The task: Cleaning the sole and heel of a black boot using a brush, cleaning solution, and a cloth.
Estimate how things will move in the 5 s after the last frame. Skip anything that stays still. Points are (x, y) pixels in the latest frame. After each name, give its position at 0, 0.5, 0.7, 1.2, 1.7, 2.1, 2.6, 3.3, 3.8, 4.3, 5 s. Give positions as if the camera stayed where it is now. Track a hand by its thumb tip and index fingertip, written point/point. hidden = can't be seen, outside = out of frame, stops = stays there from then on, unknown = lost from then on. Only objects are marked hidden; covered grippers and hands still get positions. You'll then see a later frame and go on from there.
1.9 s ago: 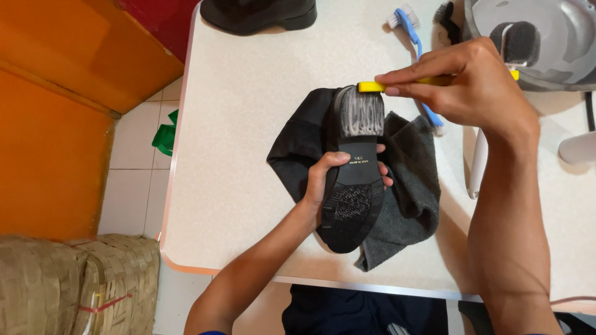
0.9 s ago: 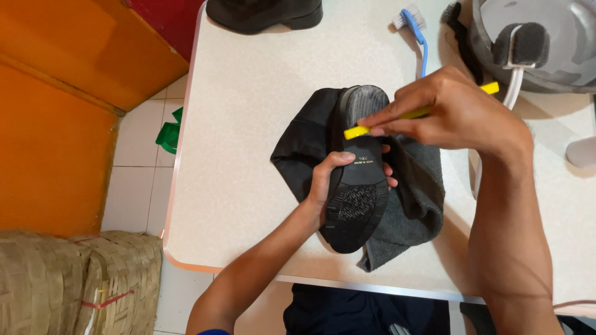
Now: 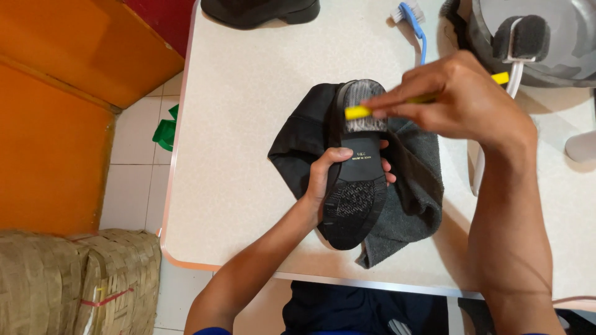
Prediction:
yellow brush: (424, 97) (430, 108) (433, 89) (434, 91) (420, 103) (420, 103) (430, 79) (424, 91) (422, 91) (417, 112) (420, 94)
right hand: (378, 119)/(364, 105) (388, 136)/(372, 125) (382, 106)/(373, 89) (384, 108)/(374, 93) (375, 127)/(359, 111) (375, 127)/(359, 113) (382, 85)/(374, 70) (378, 104)/(362, 90) (375, 104)/(358, 93) (373, 140)/(357, 129) (374, 108)/(360, 97)

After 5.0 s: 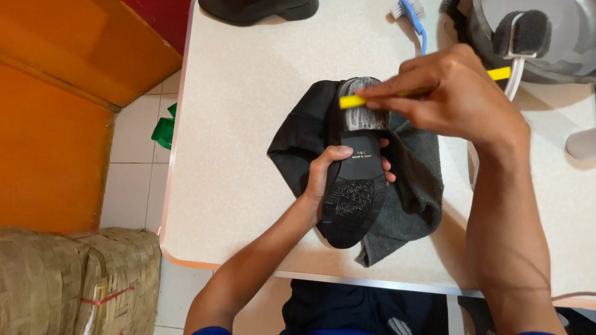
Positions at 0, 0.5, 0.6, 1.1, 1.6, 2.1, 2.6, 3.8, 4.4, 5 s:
yellow brush: (421, 90) (423, 104) (424, 95) (427, 95) (432, 81) (427, 99) (420, 103) (426, 90) (434, 78) (428, 84)
right hand: (374, 105)/(360, 94) (376, 131)/(362, 119) (375, 117)/(363, 101) (379, 120)/(366, 101) (377, 90)/(371, 76) (380, 122)/(366, 109) (374, 127)/(360, 113) (380, 105)/(365, 91) (381, 82)/(373, 68) (376, 97)/(365, 81)

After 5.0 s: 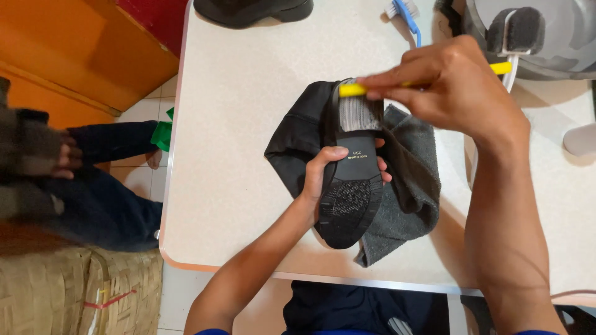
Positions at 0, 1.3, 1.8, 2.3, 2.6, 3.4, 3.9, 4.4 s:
yellow brush: (421, 82) (429, 78) (433, 88) (440, 97) (439, 85) (441, 80) (438, 91) (441, 97)
right hand: (370, 96)/(358, 81) (376, 91)/(367, 75) (382, 111)/(372, 94) (392, 127)/(382, 115) (388, 101)/(378, 89) (384, 93)/(377, 75) (385, 109)/(373, 96) (396, 124)/(382, 112)

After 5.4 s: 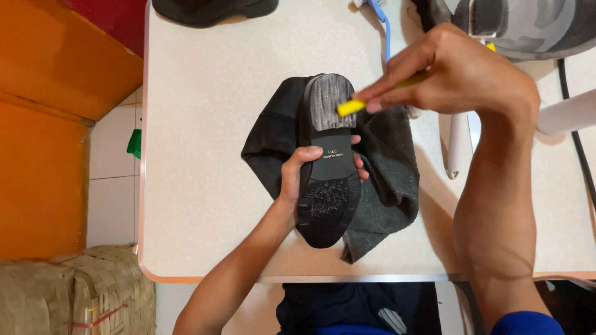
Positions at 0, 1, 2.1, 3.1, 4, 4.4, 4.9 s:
yellow brush: (414, 79) (395, 81) (389, 88) (398, 67) (390, 81) (387, 87) (391, 90)
right hand: (371, 114)/(357, 101) (346, 106)/(337, 94) (342, 116)/(331, 105) (342, 86)/(334, 71) (338, 102)/(325, 92) (336, 110)/(325, 102) (347, 112)/(329, 107)

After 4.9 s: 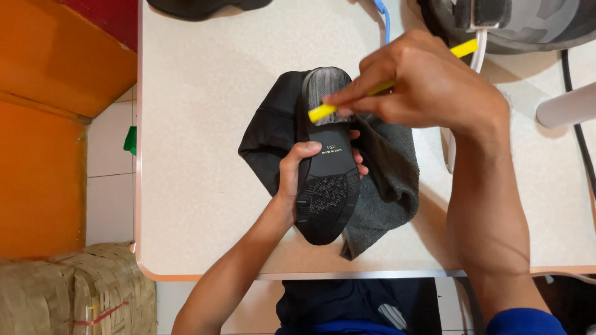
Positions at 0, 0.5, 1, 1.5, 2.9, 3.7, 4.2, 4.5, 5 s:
yellow brush: (389, 84) (391, 69) (392, 61) (387, 78) (411, 72) (408, 84) (393, 65) (386, 71) (387, 65)
right hand: (344, 107)/(326, 103) (338, 80)/(321, 74) (333, 73)/(324, 63) (338, 104)/(321, 97) (366, 104)/(351, 93) (364, 120)/(351, 110) (344, 85)/(327, 75) (334, 93)/(320, 83) (334, 80)/(320, 71)

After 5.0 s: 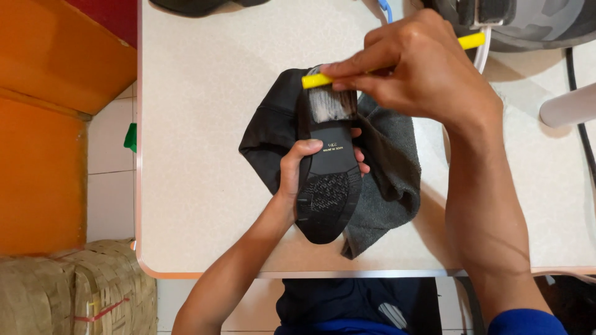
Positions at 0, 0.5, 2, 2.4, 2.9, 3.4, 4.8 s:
yellow brush: (391, 62) (390, 65) (389, 70) (406, 89) (411, 79) (406, 62) (392, 83)
right hand: (337, 77)/(323, 69) (341, 78)/(323, 76) (347, 79)/(319, 78) (362, 125)/(345, 116) (368, 119)/(354, 106) (354, 93)/(343, 77) (350, 108)/(332, 106)

